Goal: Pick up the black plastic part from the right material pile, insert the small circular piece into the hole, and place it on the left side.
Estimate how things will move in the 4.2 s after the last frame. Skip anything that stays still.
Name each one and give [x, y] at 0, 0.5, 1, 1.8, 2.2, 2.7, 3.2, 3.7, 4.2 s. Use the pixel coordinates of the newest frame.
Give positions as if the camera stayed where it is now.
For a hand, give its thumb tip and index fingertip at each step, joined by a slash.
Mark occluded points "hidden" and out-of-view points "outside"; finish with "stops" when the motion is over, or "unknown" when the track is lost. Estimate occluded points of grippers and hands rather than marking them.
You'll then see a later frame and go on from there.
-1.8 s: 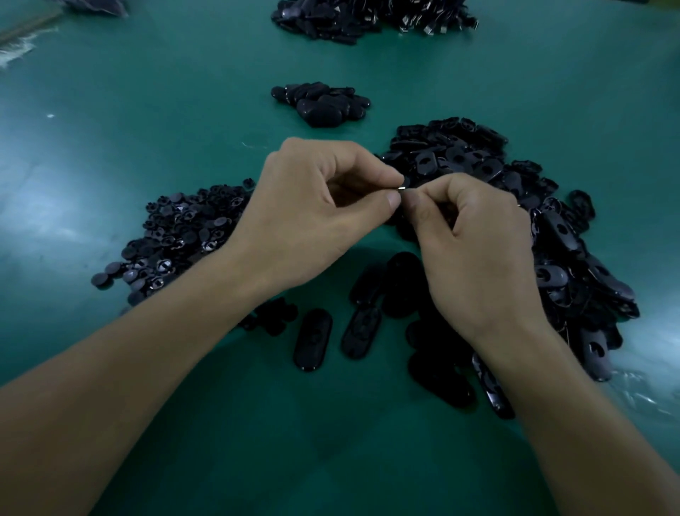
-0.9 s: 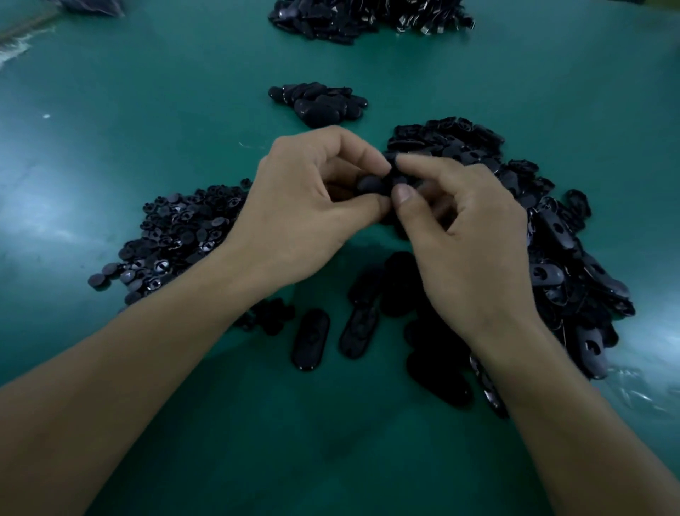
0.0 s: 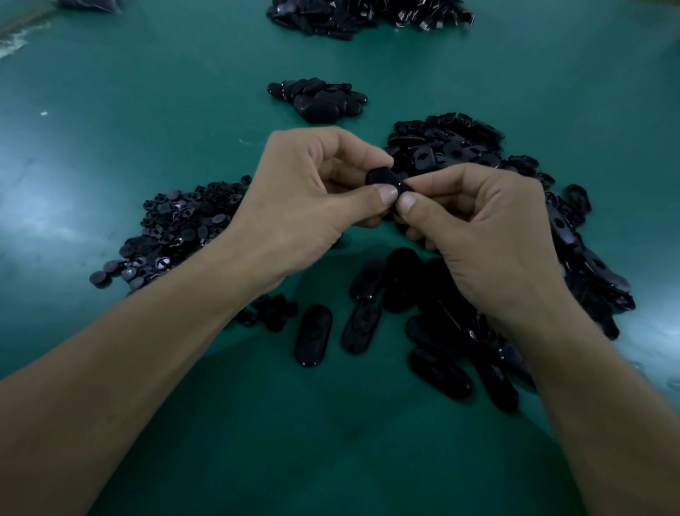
black oval plastic part: [390, 182] [382, 179] [336, 119] [317, 87] hidden hidden hidden hidden hidden
black oval plastic part: hidden hidden [317, 231] [342, 239] [366, 193] [388, 178] [365, 152] [365, 140] [387, 159]
small black round piece: hidden hidden hidden hidden [348, 245] [348, 245] [363, 225] [380, 202] [400, 176]
left hand: [392, 200]/[389, 175] [383, 190]/[381, 169] [330, 123]/[317, 104] [321, 79]/[307, 79] [359, 113]/[359, 135] [378, 163]/[389, 159] [357, 151]/[350, 143] [360, 147]/[366, 137] [389, 167]/[400, 139]
right hand: [395, 195]/[400, 188] [394, 193]/[390, 184] [380, 216]/[375, 197] [335, 237]/[324, 220] [386, 191]/[366, 181] [405, 174]/[404, 166] [341, 233]/[351, 224] [370, 208]/[358, 213] [399, 180]/[399, 170]

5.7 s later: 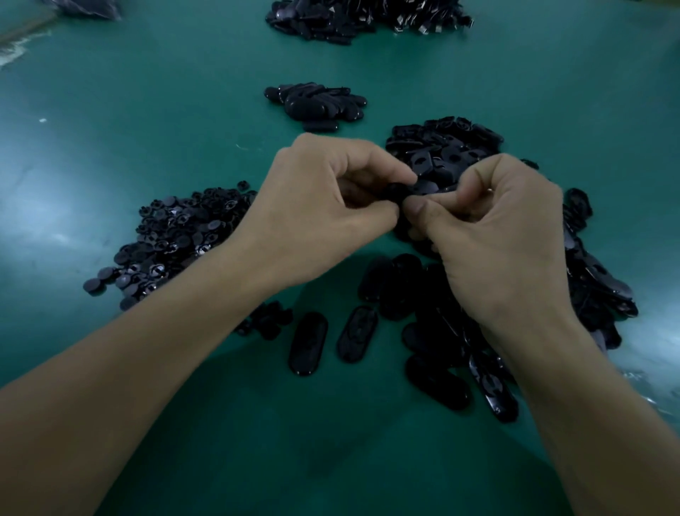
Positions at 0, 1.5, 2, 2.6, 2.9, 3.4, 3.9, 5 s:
black oval plastic part: [397, 195] [396, 187] [394, 187] [346, 142] [318, 127] [319, 120] hidden [322, 122]
left hand: [394, 210]/[414, 185] [396, 202]/[397, 178] [394, 199]/[395, 177] [344, 150]/[335, 130] [318, 124]/[308, 110] [333, 110]/[309, 100] [344, 127]/[339, 133] [297, 198]/[303, 198]
right hand: [405, 199]/[450, 203] [404, 196]/[414, 183] [407, 195]/[413, 183] [423, 193]/[418, 170] [405, 211]/[413, 176] [426, 207]/[433, 189] [429, 204]/[435, 189] [342, 231]/[345, 192]

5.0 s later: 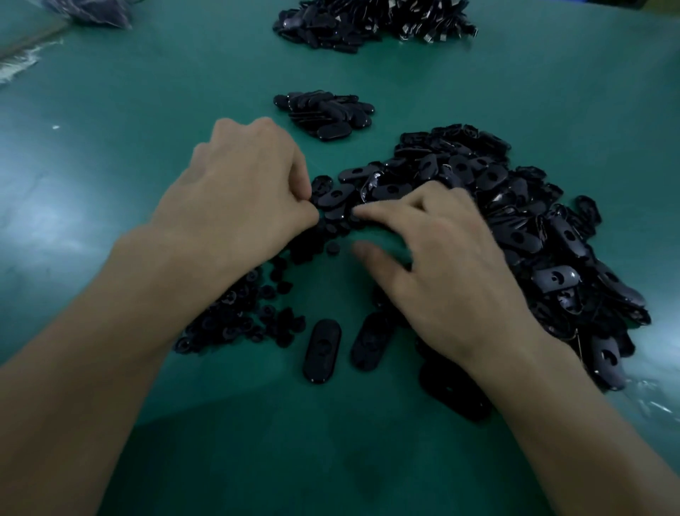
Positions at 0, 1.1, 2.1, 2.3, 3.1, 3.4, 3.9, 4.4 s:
black oval plastic part: hidden [366, 191] [403, 189] [396, 192] [408, 195] [409, 200] [409, 185] [418, 191]
small black round piece: [333, 249] [412, 201] [428, 189] [425, 193] [428, 192] [427, 194] [437, 188] hidden
left hand: [311, 206]/[317, 206] [356, 167]/[379, 174] [392, 189]/[395, 170] [392, 166]/[389, 184] [393, 217]/[402, 168] [405, 217]/[414, 188] [394, 191]/[379, 181] [403, 205]/[388, 189]
right hand: [356, 239]/[358, 200] [415, 200]/[411, 200] [422, 192]/[432, 175] [422, 195]/[425, 177] [425, 194]/[430, 184] [422, 198]/[424, 181] [429, 194]/[436, 178] [427, 201]/[482, 188]

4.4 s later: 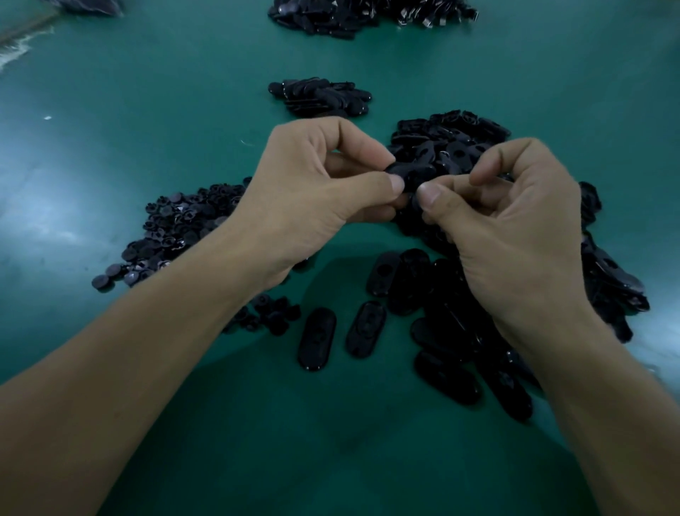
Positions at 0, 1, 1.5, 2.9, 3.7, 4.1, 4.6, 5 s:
black oval plastic part: [410, 177] [408, 192] [394, 186] [396, 186] [327, 103] [327, 110] stops
black oval plastic part: [302, 249] [302, 249] [302, 249] [302, 249] [302, 249] [302, 249] [294, 253] [304, 224]
left hand: [395, 192]/[380, 176] [397, 212]/[389, 190] [392, 198]/[396, 178] [394, 192]/[394, 175] [318, 89]/[319, 89] [343, 123]/[318, 139] [366, 239]/[304, 227] [349, 198]/[300, 212]
right hand: [420, 188]/[475, 172] [407, 203]/[450, 208] [408, 197]/[408, 167] [415, 192]/[410, 175] [410, 219]/[407, 218] [412, 218]/[408, 223] [411, 217]/[405, 219] [409, 214]/[404, 218]

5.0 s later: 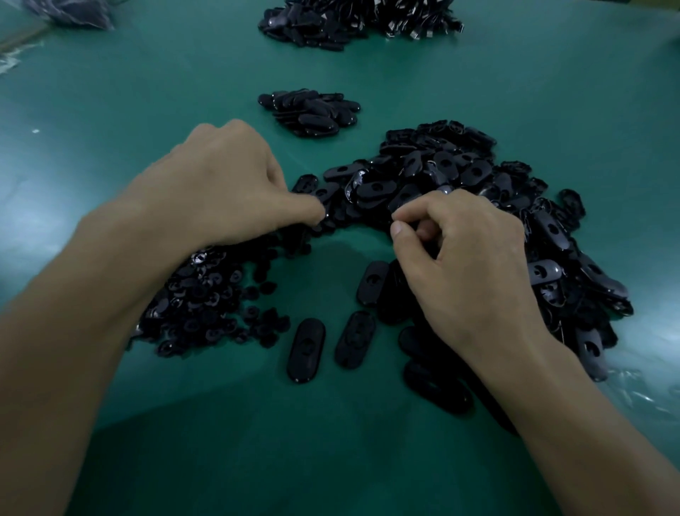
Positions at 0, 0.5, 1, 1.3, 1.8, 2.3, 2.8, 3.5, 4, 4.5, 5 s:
black oval plastic part: [294, 234] [331, 198] [329, 164] [334, 167] [338, 196] [378, 198] [391, 201] [398, 204] [375, 207] [386, 205] [386, 217]
small black round piece: hidden hidden hidden [328, 260] [387, 206] [394, 201] hidden hidden hidden hidden hidden
left hand: [338, 209]/[291, 222] [340, 166]/[335, 184] [320, 146]/[320, 151] [327, 149]/[327, 156] [348, 162]/[332, 173] [375, 226]/[372, 189] [377, 222]/[395, 204] [386, 216]/[397, 205] [375, 215]/[383, 208] [377, 215]/[377, 201] [383, 226]/[384, 216]
right hand: [398, 223]/[393, 227] [339, 234]/[351, 189] [314, 257]/[312, 249] [328, 249]/[333, 252] [385, 209]/[386, 192] [395, 202]/[390, 191] [399, 204]/[431, 196] [409, 220]/[422, 233] [393, 218]/[386, 195] [389, 214]/[397, 202] [388, 222]/[395, 219]

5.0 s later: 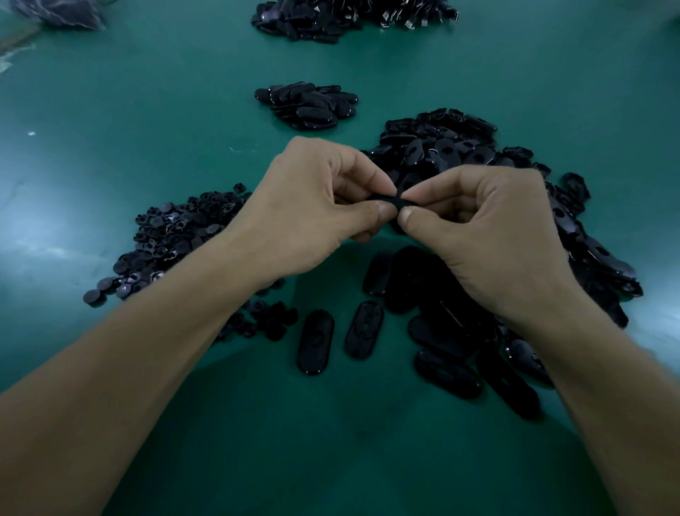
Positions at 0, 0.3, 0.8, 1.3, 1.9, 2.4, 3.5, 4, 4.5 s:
black oval plastic part: [391, 204] [388, 208] [305, 99] [296, 100] hidden hidden hidden hidden hidden
black oval plastic part: [378, 273] [378, 273] [378, 273] [378, 273] [377, 234] [365, 176] [340, 151] [379, 173] [386, 175]
small black round piece: hidden hidden hidden hidden hidden hidden [345, 227] [408, 175] [401, 182]
left hand: [388, 213]/[389, 202] [390, 213]/[390, 206] [289, 101]/[295, 89] [292, 103]/[296, 86] [366, 150]/[349, 176] [351, 147]/[351, 152] [338, 152]/[333, 141] [364, 187]/[368, 164] [373, 177]/[362, 166]
right hand: [393, 208]/[401, 204] [392, 210]/[394, 200] [409, 200]/[401, 215] [378, 228]/[384, 231] [357, 245]/[371, 240] [380, 198]/[379, 165] [352, 223]/[344, 228] [416, 173]/[405, 154] [398, 184]/[403, 171]

